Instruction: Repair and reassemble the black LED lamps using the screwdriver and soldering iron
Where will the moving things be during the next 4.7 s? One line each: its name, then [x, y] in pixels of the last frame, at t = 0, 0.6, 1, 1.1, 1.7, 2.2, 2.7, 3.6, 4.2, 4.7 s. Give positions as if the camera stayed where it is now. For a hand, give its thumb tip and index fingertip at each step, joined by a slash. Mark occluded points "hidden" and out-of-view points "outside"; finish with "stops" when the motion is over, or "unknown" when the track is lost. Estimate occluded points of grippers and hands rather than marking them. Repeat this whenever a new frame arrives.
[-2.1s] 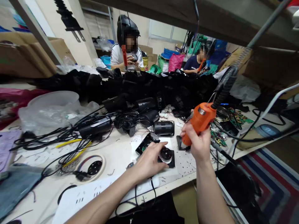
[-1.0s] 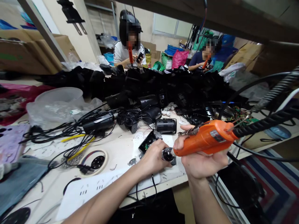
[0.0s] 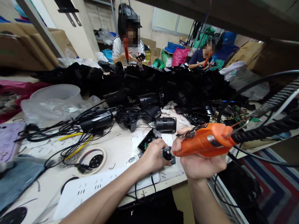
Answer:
orange electric screwdriver: [204, 141] [203, 141] [203, 140] [208, 142] [233, 162] [226, 157] [205, 150] [204, 109] stops
black perforated disc: [167, 154] [167, 154] [166, 154] [167, 154] [140, 153] [141, 150] [139, 149] [148, 144] [152, 143] hidden
left hand: [171, 165]/[168, 153] [171, 165]/[169, 153] [174, 166]/[172, 153] [173, 165]/[171, 153] [152, 160]/[151, 144] [149, 158]/[144, 144] [144, 154]/[141, 144] [152, 144]/[147, 137] [154, 146]/[155, 134] [166, 142]/[172, 137]
right hand: [222, 143]/[195, 131] [223, 142]/[193, 134] [225, 142]/[191, 132] [233, 145]/[195, 132] [268, 175]/[212, 143] [256, 166]/[202, 142] [231, 156]/[189, 140] [153, 153]/[150, 156] [163, 147]/[159, 149] [171, 138]/[169, 135]

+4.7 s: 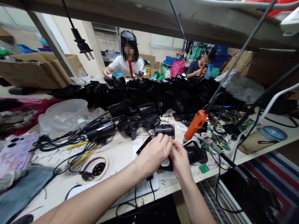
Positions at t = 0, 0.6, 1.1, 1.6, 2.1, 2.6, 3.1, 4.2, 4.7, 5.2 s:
black perforated disc: hidden hidden hidden [162, 148] [163, 148] [167, 149] [162, 151] [128, 153] [131, 153] [131, 153]
left hand: [164, 147]/[170, 142] [178, 150]/[178, 150] [166, 147]/[176, 147] [163, 157]/[167, 143] [157, 154]/[168, 143] [165, 158]/[167, 142] [163, 144]/[167, 148] [107, 160]/[109, 159] [127, 158]/[133, 150] [134, 150]/[138, 145]
right hand: [167, 143]/[167, 140] [174, 145]/[175, 145] [173, 147]/[172, 143] [170, 151]/[170, 150] [167, 151]/[163, 152] [171, 148]/[169, 151] [166, 152]/[164, 154] [121, 185]/[116, 192] [172, 147]/[170, 147] [170, 145]/[166, 148]

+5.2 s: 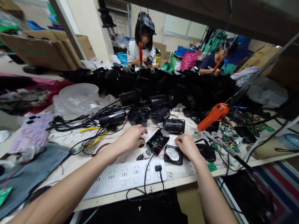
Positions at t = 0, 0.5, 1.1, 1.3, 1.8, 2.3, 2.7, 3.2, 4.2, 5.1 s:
orange electric screwdriver: [214, 117] [214, 117] [214, 124] [216, 133] [211, 138] [218, 136] [227, 142] [228, 145] [226, 141] [224, 138]
small silver motor: [149, 152] [157, 152] [168, 151] [172, 150] [177, 154] [175, 152] [175, 152] [177, 153] [178, 153] [168, 152]
left hand: [144, 141]/[148, 136] [175, 166]/[179, 146] [172, 168]/[179, 147] [176, 158]/[177, 148] [176, 158]/[181, 151] [177, 156]/[175, 152] [180, 158]/[179, 151] [181, 159]/[182, 152] [181, 159]/[181, 153] [172, 162]/[170, 154]
right hand: [179, 140]/[175, 142] [201, 134]/[206, 130] [198, 124]/[208, 118] [198, 131]/[202, 130] [193, 137]/[198, 139] [227, 143]/[198, 137] [244, 148]/[208, 130] [243, 151]/[208, 134] [241, 148]/[214, 137] [214, 140]/[203, 135]

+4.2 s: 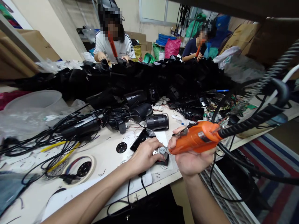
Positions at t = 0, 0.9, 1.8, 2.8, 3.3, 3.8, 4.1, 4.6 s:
orange electric screwdriver: [195, 138] [195, 132] [187, 142] [191, 140] [193, 141] [193, 140] [196, 137] [192, 135]
small silver motor: [163, 151] [152, 152] [162, 149] stops
left hand: [165, 157]/[165, 151] [156, 163]/[152, 155] [163, 160]/[156, 151] [166, 155]/[160, 150] [163, 154]/[161, 151] [164, 157]/[164, 153] [165, 156]/[164, 151] [165, 157]/[163, 151]
right hand: [214, 143]/[187, 132] [188, 136]/[180, 130] [169, 144]/[175, 144] [172, 142]/[178, 141] [174, 143]/[180, 143] [173, 142]/[180, 140] [178, 141]/[181, 136] [209, 144]/[179, 127]

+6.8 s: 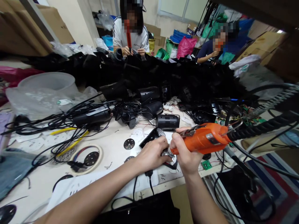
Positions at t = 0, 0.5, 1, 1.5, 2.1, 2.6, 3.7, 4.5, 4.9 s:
orange electric screwdriver: [201, 139] [189, 136] [213, 144] [228, 156] [233, 155] [239, 156] hidden [204, 141] [215, 145]
small silver motor: [167, 152] [168, 153] [168, 153] hidden hidden [177, 149] [174, 154] stops
left hand: [170, 157]/[173, 150] [168, 156]/[173, 148] [172, 161]/[173, 151] [171, 157]/[172, 153] [169, 162]/[180, 152] [177, 147]/[177, 150] [171, 158]/[173, 155] [172, 157]/[175, 155] [172, 158]/[176, 153]
right hand: [174, 134]/[179, 131] [164, 135]/[171, 132] [182, 136]/[187, 130] [199, 145]/[203, 142] [203, 141]/[208, 139] [209, 138]/[210, 135] unknown

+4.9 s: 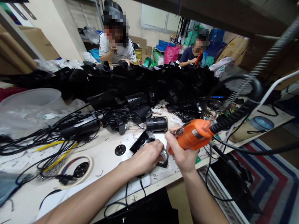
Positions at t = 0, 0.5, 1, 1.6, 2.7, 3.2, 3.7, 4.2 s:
orange electric screwdriver: [191, 136] [216, 145] [200, 136] [211, 141] hidden [212, 158] [206, 147] [185, 119]
small silver motor: [163, 153] [157, 145] [164, 145] [162, 142] hidden hidden hidden [132, 158]
left hand: [162, 157]/[166, 152] [161, 149]/[164, 143] [165, 151]/[171, 147] [167, 145]/[166, 139] [178, 112]/[177, 110] [167, 112]/[167, 110] [137, 151]/[136, 155] [130, 161]/[129, 157]
right hand: [167, 134]/[173, 131] [189, 132]/[192, 131] [182, 125]/[185, 125] [189, 131]/[193, 131] unknown

